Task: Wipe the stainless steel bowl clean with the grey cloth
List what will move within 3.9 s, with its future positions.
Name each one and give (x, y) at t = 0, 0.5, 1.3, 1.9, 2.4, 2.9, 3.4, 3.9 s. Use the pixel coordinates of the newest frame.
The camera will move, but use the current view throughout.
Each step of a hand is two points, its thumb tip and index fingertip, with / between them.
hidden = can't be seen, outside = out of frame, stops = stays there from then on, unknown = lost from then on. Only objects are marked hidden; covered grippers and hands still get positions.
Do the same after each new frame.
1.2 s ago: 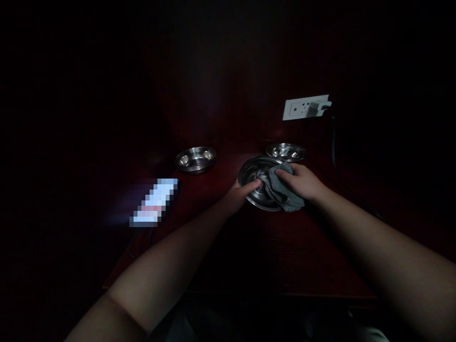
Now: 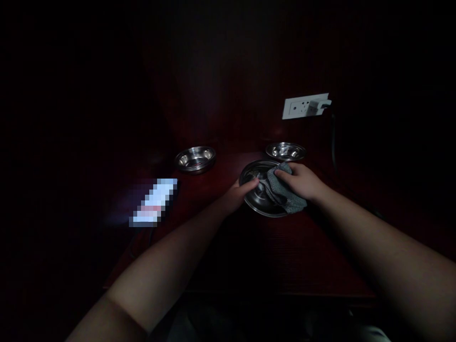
left hand: (261, 179)/(265, 175) (261, 180)/(266, 174) (252, 176)/(260, 170) (259, 180)/(264, 173) stops

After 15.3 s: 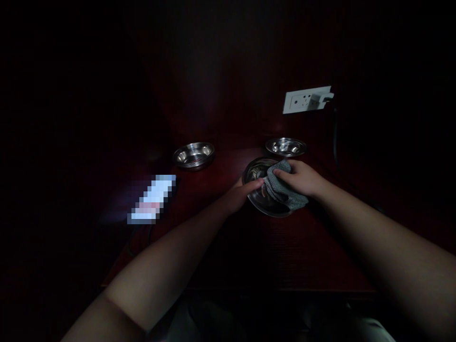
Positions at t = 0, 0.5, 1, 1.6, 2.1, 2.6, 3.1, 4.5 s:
stainless steel bowl: (272, 187) (272, 187) (271, 188) (272, 188) (272, 188) (272, 188) (272, 188) (275, 202)
grey cloth: (286, 186) (286, 186) (285, 187) (286, 187) (285, 187) (286, 187) (285, 187) (287, 196)
left hand: (266, 180)/(269, 170) (265, 180)/(268, 170) (266, 180)/(268, 169) (266, 181)/(269, 171) (266, 181)/(268, 168) (265, 181)/(267, 169) (266, 181)/(268, 169) (261, 181)/(272, 189)
right hand: (274, 171)/(274, 172) (273, 171)/(274, 172) (273, 171)/(274, 172) (273, 171)/(274, 172) (273, 171)/(274, 172) (273, 171)/(274, 172) (273, 172)/(274, 172) (269, 177)/(273, 181)

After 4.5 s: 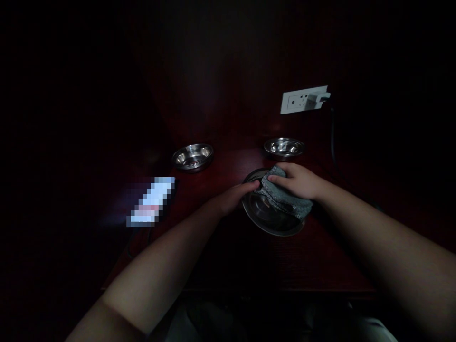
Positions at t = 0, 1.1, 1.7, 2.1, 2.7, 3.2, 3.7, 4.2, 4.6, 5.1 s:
stainless steel bowl: (274, 201) (265, 182) (274, 199) (272, 201) (265, 180) (267, 185) (269, 188) stops
grey cloth: (286, 196) (283, 185) (288, 192) (285, 193) (282, 183) (283, 185) stops
left hand: (259, 182)/(270, 189) (258, 183)/(258, 165) (256, 198)/(263, 187) (257, 187)/(265, 179) (257, 182)/(255, 167) (260, 186)/(261, 171) (263, 189)/(264, 173) stops
right hand: (267, 177)/(271, 181) (274, 166)/(271, 170) (271, 174)/(273, 177) (267, 175)/(271, 177) (274, 165)/(272, 169) (273, 167)/(272, 172) stops

